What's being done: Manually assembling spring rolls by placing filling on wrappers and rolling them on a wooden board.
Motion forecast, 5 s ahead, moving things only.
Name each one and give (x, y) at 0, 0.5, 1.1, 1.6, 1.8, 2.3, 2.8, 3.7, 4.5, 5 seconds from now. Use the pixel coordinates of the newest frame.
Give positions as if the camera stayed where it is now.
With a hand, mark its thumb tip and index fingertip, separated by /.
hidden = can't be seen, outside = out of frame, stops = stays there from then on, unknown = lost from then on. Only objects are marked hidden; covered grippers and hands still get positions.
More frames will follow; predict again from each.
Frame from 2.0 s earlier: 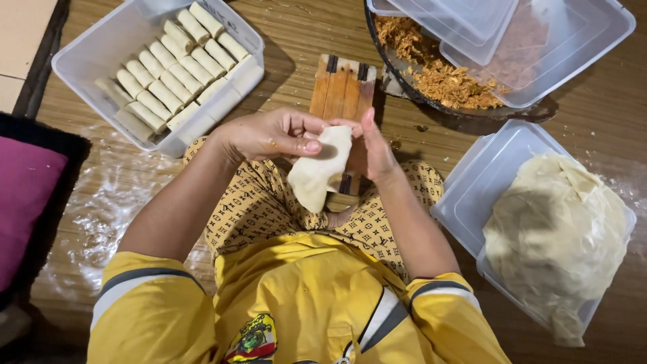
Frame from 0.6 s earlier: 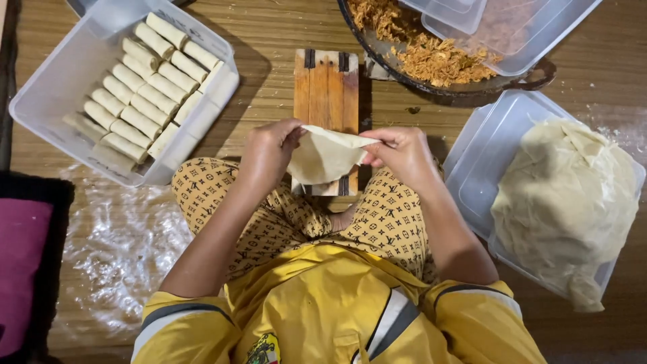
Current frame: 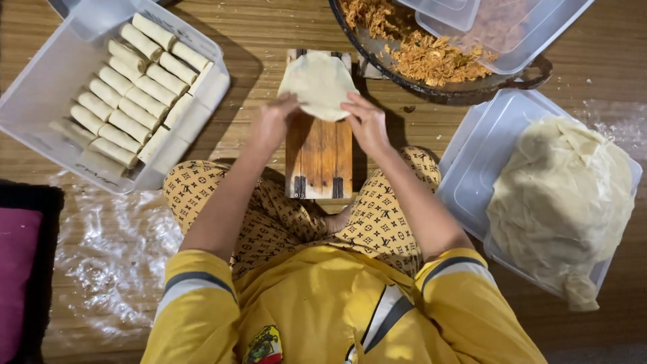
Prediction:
thin pale spring roll wrapper: (317, 86) (316, 116) (321, 119) stops
pinch of orange shredded filling: hidden hidden hidden hidden hidden (383, 18) (383, 29) (295, 117) (309, 127) (309, 124)
left hand: (294, 107)/(301, 105) (295, 148)/(296, 142) (327, 171)/(322, 140) (332, 155)/(337, 141) (334, 152)/(334, 140) (337, 156)/(340, 145) (331, 157)/(335, 147) (293, 149)/(291, 149) (299, 130)/(296, 131) (303, 133)/(301, 122)
right hand: (346, 112)/(341, 104) (342, 152)/(339, 139) (384, 97)/(379, 92) outside/(388, 7) (392, 20)/(384, 23) (384, 14)/(381, 12) (381, 30)/(378, 23) (305, 125)/(297, 120) (323, 128)/(318, 120) (319, 130)/(314, 122)

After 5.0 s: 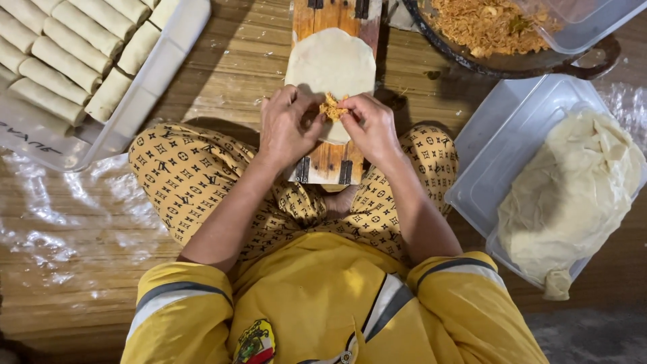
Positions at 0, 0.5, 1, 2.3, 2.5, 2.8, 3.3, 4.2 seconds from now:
left hand: (323, 117)/(321, 104) (328, 123)/(326, 102) (329, 111)/(331, 108) (326, 127)/(331, 106) (328, 127)/(332, 104) (322, 113)/(322, 107) (306, 119)/(304, 112) (322, 130)/(320, 133)
right hand: (342, 115)/(339, 106) (349, 119)/(346, 109) (395, 94)/(390, 92) (338, 127)/(338, 104) (341, 127)/(339, 104) (348, 123)/(349, 118) (327, 132)/(336, 100) (339, 134)/(341, 132)

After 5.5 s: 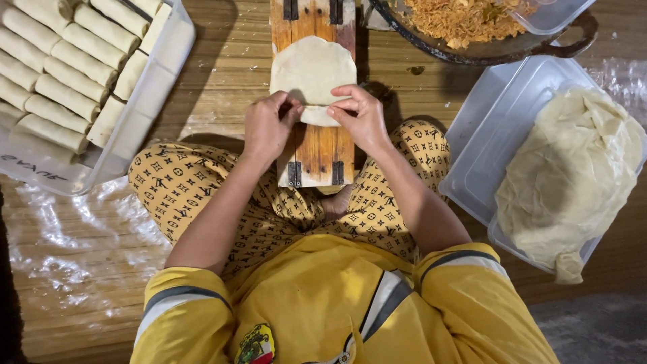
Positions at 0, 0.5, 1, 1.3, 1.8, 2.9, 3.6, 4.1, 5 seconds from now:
thin pale spring roll wrapper: (313, 85) (313, 83) (312, 84) (313, 81) (308, 81) (298, 82) (307, 77) (304, 78) (310, 83)
left hand: (300, 111)/(296, 109) (333, 150)/(331, 112) (336, 150)/(330, 114) (336, 143)/(336, 114) (327, 143)/(326, 104) (287, 119)/(273, 110) (305, 115)/(299, 115) (312, 120)/(300, 119) (320, 120)/(307, 104)
right hand: (331, 109)/(333, 92) (332, 111)/(330, 86) (332, 108)/(331, 90) (352, 129)/(360, 111) (332, 164)/(351, 137) (302, 118)/(301, 113) (294, 82)/(299, 61) (303, 75)/(303, 52) (330, 72)/(333, 66)

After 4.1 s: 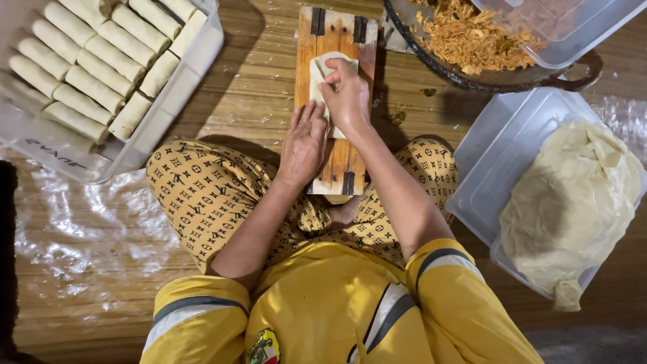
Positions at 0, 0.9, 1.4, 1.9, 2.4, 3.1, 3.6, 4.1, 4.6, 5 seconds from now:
thin pale spring roll wrapper: (328, 89) (334, 94) (339, 97) (345, 95) (346, 89) (353, 81) (361, 67) (359, 41) (342, 120) (328, 150)
left hand: (333, 130)/(322, 128) (340, 131)/(330, 114) (331, 140)/(333, 125) (333, 109)/(341, 93) (337, 109)/(331, 100) (341, 88)/(345, 70) (356, 92)/(354, 51) (341, 29)/(341, 31) (329, 112)/(335, 105) (322, 147)/(323, 141)
right hand: (327, 86)/(330, 64) (355, 86)/(359, 80) (346, 139)/(347, 128) (360, 113)/(354, 107) (361, 114)/(360, 106) (366, 91)/(365, 81) (360, 80)/(361, 56) (369, 35)/(363, 23) (356, 118)/(348, 115) (333, 152)/(333, 133)

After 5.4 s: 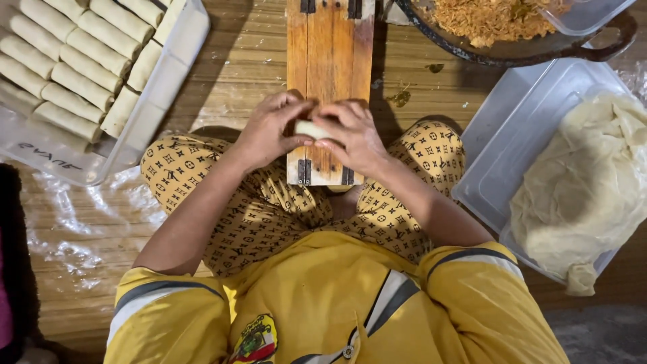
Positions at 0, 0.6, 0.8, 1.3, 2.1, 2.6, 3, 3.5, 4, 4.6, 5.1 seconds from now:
thin pale spring roll wrapper: (315, 130) (319, 125) (305, 117) (153, 77) outside outside outside outside outside outside hidden
left hand: (311, 136)/(307, 120) (301, 124)/(291, 81) (259, 97)/(287, 104) (162, 80)/(135, 69) outside outside outside outside outside outside unknown
right hand: (318, 139)/(316, 120) (313, 147)/(322, 120) (299, 138)/(309, 104) (278, 160)/(280, 118) (287, 153)/(292, 123) (289, 155)/(289, 132) (295, 156)/(292, 134) (294, 159)/(290, 137) (294, 158)/(290, 137) (300, 157)/(294, 137) (458, 154)/(460, 155)

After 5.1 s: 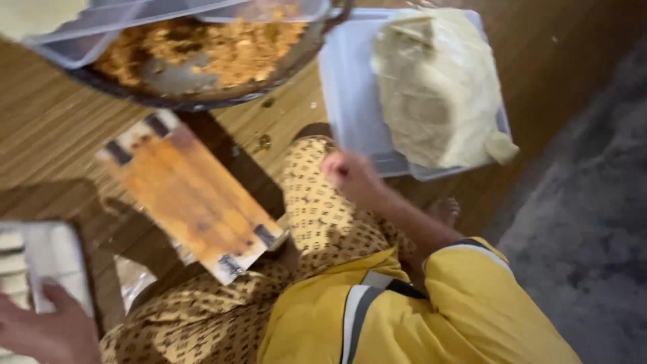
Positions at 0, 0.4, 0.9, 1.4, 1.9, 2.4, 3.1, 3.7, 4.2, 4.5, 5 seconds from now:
thin pale spring roll wrapper: hidden hidden hidden hidden hidden hidden (420, 74) (426, 94) (460, 125) (484, 160) (257, 218)
right hand: (327, 172)/(328, 173) (460, 62)/(458, 52) (417, 44)/(431, 53) (416, 20)/(413, 18) (426, 58)/(422, 59) (423, 59)/(422, 60) (401, 58)/(401, 55) (435, 80)/(426, 80) (503, 143)/(496, 134) (529, 144)/(525, 130) (286, 173)/(289, 170)

